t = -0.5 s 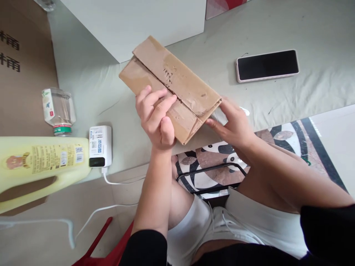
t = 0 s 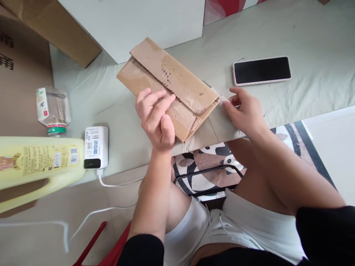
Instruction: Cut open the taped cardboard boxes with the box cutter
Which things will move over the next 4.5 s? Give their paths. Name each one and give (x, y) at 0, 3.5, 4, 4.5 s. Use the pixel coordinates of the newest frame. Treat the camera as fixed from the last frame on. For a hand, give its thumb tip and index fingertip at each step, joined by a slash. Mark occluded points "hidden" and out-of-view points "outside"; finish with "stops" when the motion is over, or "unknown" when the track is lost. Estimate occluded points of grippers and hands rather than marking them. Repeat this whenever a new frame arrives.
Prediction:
small taped cardboard box: (168, 87) (153, 148) (161, 154) (158, 153)
white box cutter: (223, 100) hidden hidden (202, 235)
left hand: (166, 121)/(177, 100) (178, 203)/(182, 180) (165, 196)/(182, 162) (162, 192)/(181, 165)

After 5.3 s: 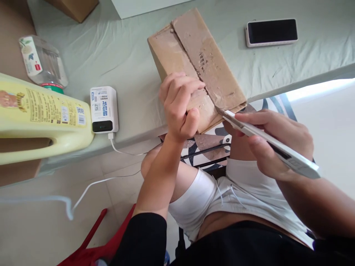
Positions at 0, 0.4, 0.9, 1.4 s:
small taped cardboard box: (198, 70) (200, 70) (178, 59) (169, 52)
white box cutter: (269, 142) (304, 149) (239, 90) (224, 76)
left hand: (201, 110)/(210, 92) (199, 107)/(205, 91) (174, 104)/(174, 82) unknown
right hand: (243, 139)/(233, 122) (276, 144)/(254, 126) (235, 99)/(232, 81) (209, 94)/(199, 85)

